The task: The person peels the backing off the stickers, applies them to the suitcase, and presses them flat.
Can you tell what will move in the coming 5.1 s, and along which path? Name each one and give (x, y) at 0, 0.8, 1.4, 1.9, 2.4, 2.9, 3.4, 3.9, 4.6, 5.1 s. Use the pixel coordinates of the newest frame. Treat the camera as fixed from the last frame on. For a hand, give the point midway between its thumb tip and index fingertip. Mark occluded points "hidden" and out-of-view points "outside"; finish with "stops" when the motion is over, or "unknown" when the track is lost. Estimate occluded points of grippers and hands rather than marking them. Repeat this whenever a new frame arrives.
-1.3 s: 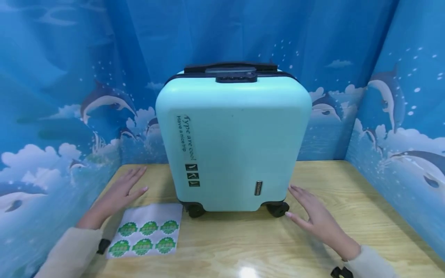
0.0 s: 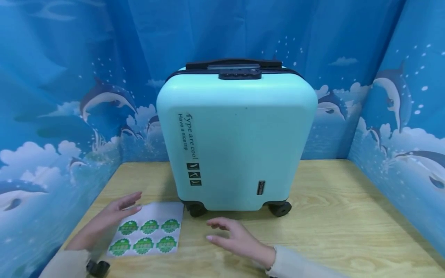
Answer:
white sheet of green stickers: (149, 229) (149, 229) (145, 234) (149, 238) (160, 244) (183, 249) (208, 252) (224, 250) (239, 250) (244, 252)
round green sticker: (128, 228) (128, 228) (125, 231) (129, 235) (138, 243) (160, 250) (184, 256) (201, 253) (216, 252) (220, 254)
right hand: (206, 230) (166, 238) (156, 236) (162, 242) (176, 247) (200, 251) (225, 251) (241, 247) (255, 246) (261, 250)

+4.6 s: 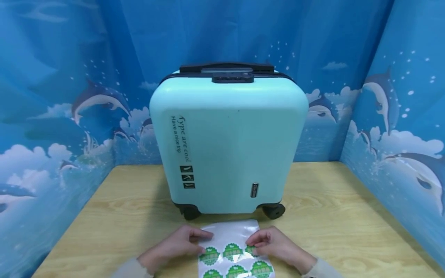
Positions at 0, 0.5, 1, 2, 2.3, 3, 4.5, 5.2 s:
white sheet of green stickers: (233, 253) (238, 255) (239, 256) (239, 255) (239, 255) (241, 255) (246, 252) (246, 250)
round green sticker: (209, 256) (214, 257) (216, 258) (215, 257) (216, 256) (218, 255) (221, 253) (222, 248)
left hand: (209, 245) (214, 246) (212, 242) (208, 241) (211, 242) (216, 241) (216, 242) (215, 238)
right hand: (249, 248) (255, 252) (256, 251) (221, 248) (218, 253) (220, 256) (225, 246) (228, 243)

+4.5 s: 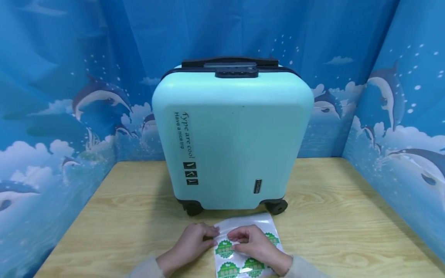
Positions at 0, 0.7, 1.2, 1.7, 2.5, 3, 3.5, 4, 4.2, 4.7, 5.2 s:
round green sticker: (225, 249) (225, 244) (231, 243) (232, 244) (232, 246) (232, 246) (232, 247) stops
left hand: (219, 238) (218, 234) (223, 232) (226, 233) (228, 234) (228, 234) (227, 235) (226, 235) (225, 235) stops

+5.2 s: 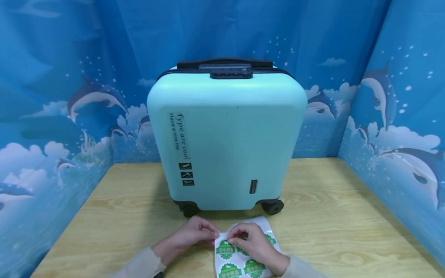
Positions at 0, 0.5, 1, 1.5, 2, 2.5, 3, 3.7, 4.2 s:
white sheet of green stickers: (248, 249) (245, 252) (243, 253) (243, 249) (242, 246) (241, 252) stops
round green sticker: (225, 249) (223, 247) (223, 247) (226, 246) (232, 248) (233, 243) (233, 231) (231, 220) (230, 213)
left hand: (219, 237) (217, 233) (215, 233) (213, 231) (211, 231) (211, 229) (218, 222) (221, 218) (220, 212)
right hand: (227, 239) (227, 240) (229, 242) (232, 241) (238, 242) (239, 236) (240, 222) (236, 213) (236, 206)

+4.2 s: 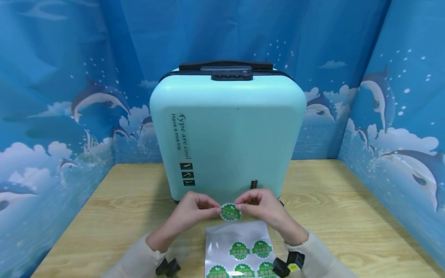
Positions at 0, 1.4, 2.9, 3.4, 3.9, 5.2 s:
round green sticker: (230, 212) (231, 170) (231, 129) (230, 124) stops
left hand: (221, 211) (219, 173) (219, 131) (217, 124) stops
right hand: (236, 206) (245, 172) (245, 131) (244, 124) stops

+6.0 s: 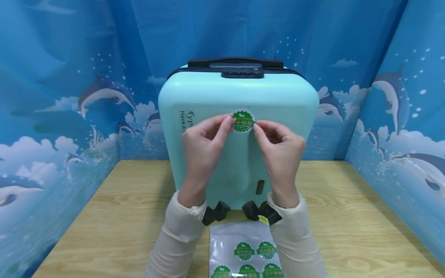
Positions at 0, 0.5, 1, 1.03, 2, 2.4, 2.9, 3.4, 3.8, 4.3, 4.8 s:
left hand: (233, 117) (241, 116) (248, 119) (249, 119) (253, 125) (251, 135) (244, 155) (241, 184) (242, 211) (238, 231) (236, 237)
right hand: (255, 124) (255, 124) (257, 124) (257, 124) (261, 132) (258, 148) (255, 176) (255, 205) (253, 220) (250, 233) (249, 241)

